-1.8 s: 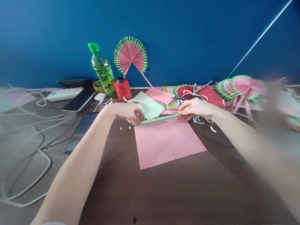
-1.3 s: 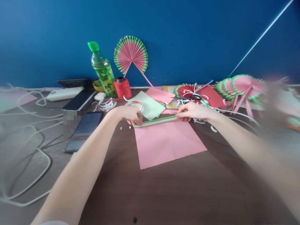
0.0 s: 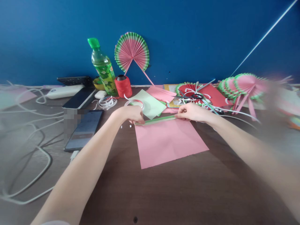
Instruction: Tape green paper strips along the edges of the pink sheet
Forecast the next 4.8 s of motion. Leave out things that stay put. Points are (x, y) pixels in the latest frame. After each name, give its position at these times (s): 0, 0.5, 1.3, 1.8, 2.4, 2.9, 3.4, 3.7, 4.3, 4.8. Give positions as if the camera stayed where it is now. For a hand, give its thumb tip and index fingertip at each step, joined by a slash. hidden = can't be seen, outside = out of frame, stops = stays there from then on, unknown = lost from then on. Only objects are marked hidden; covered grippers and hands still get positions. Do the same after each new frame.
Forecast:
left hand: (142, 125)/(139, 126) (142, 125)/(138, 126) (143, 125)/(139, 126) (144, 125)/(140, 126) (143, 125)/(140, 126) (143, 125)/(137, 126) (141, 127)/(135, 125) (141, 127)/(135, 126) (138, 127)/(132, 127) (135, 121)/(133, 123)

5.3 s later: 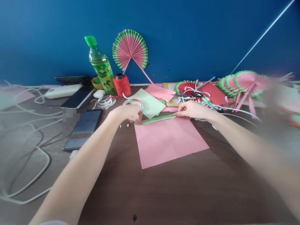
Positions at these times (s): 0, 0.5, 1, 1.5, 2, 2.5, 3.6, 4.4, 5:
left hand: (140, 126)/(138, 124) (139, 125)/(138, 125) (145, 124)/(142, 125) (151, 123)/(145, 122) (152, 122)/(144, 122) (152, 123)/(144, 122) (150, 128)/(145, 128) (153, 126)/(148, 127) (154, 127)/(147, 127)
right hand: (173, 116)/(180, 116) (174, 116)/(181, 116) (175, 116)/(181, 116) (175, 113)/(183, 113) (178, 113)/(186, 111) (175, 114)/(181, 114) (175, 118)/(182, 117) (175, 113)/(182, 114) (175, 117)/(181, 117)

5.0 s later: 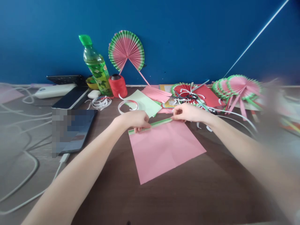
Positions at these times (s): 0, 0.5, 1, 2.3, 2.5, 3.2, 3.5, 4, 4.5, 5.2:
long green paper strip: (154, 124) (154, 124) (154, 124) (133, 131) (133, 131) (132, 128) (132, 127) (159, 121) (165, 120) (158, 123)
left hand: (149, 129)/(143, 129) (150, 129)/(143, 129) (149, 127)/(144, 129) (167, 127)/(176, 124) (167, 127)/(177, 123) (167, 128)/(176, 124) (168, 130)/(176, 124) (145, 131)/(151, 121) (148, 137)/(152, 123) (137, 129)/(138, 123)
right hand: (171, 119)/(176, 119) (172, 119)/(176, 119) (172, 119)/(176, 119) (177, 117)/(181, 119) (178, 118)/(185, 117) (179, 117)/(191, 116) (177, 118)/(190, 119) (178, 118)/(190, 118) (162, 135)/(152, 127) (182, 125)/(178, 118)

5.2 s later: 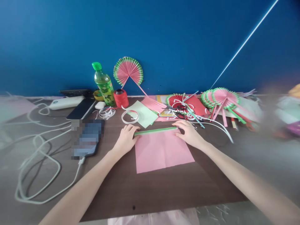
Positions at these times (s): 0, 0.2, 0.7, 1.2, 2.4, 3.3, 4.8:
pink paper sheet: (162, 149) (161, 150) (154, 131) (153, 134) (152, 135) (150, 133) (150, 133)
long green paper strip: (156, 131) (155, 131) (151, 115) (150, 117) (149, 120) hidden (148, 115)
bright green paper sheet: hidden hidden hidden hidden (170, 89) (157, 117) (132, 98)
black-handled scissors: (179, 112) (179, 112) hidden hidden hidden hidden (171, 104)
left hand: (138, 135)/(139, 130) (138, 136)/(138, 135) (134, 119)/(135, 118) (136, 118)/(137, 115) (156, 137)/(159, 126) (149, 113)/(149, 110) (131, 104)/(130, 99)
right hand: (175, 132)/(172, 126) (173, 131)/(171, 128) (171, 117)/(167, 114) (164, 113)/(160, 113) (187, 86)/(185, 83) (165, 104)/(160, 105) (172, 110)/(172, 109)

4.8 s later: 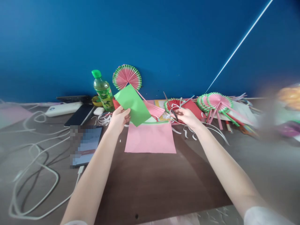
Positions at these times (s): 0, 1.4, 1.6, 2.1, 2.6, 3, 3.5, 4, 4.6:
bright green paper sheet: (133, 105) (130, 104) (131, 104) (131, 104) (131, 106) (134, 108) (138, 110) (139, 110) (143, 114)
black-handled scissors: (171, 110) (159, 124) (160, 124) (160, 124) (159, 122) (159, 122) stops
left hand: (132, 110)/(131, 105) (129, 108)/(127, 102) (129, 109)/(128, 103) (129, 109)/(128, 104) (133, 109)/(129, 104) (138, 113)/(129, 103) (141, 114)/(132, 104) (142, 116)/(134, 105) (149, 120)/(140, 106)
right hand: (171, 115)/(171, 114) (154, 127)/(157, 124) (154, 127)/(157, 124) (156, 126)/(158, 123) (156, 126)/(158, 124) (155, 126)/(158, 125) (154, 125)/(157, 124) (153, 124)/(157, 125) (153, 122)/(159, 124)

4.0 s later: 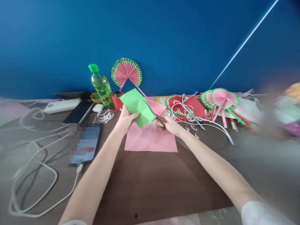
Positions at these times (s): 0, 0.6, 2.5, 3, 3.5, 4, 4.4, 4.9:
bright green paper sheet: (138, 108) (143, 111) (153, 121) (152, 121) (139, 114) (145, 118) stops
black-handled scissors: (158, 119) (159, 117) hidden (160, 115) (175, 103) (193, 105) (189, 109) (191, 112)
white tape roll: hidden (128, 117) (128, 117) (128, 117) (130, 116) (131, 115) (131, 115) (128, 103)
left hand: (142, 113)/(133, 102) (148, 117)/(140, 103) (155, 128)/(152, 115) (154, 128)/(152, 115) (135, 111)/(135, 112) (129, 116)/(131, 114) (127, 124)/(131, 118) (128, 111)/(129, 109)

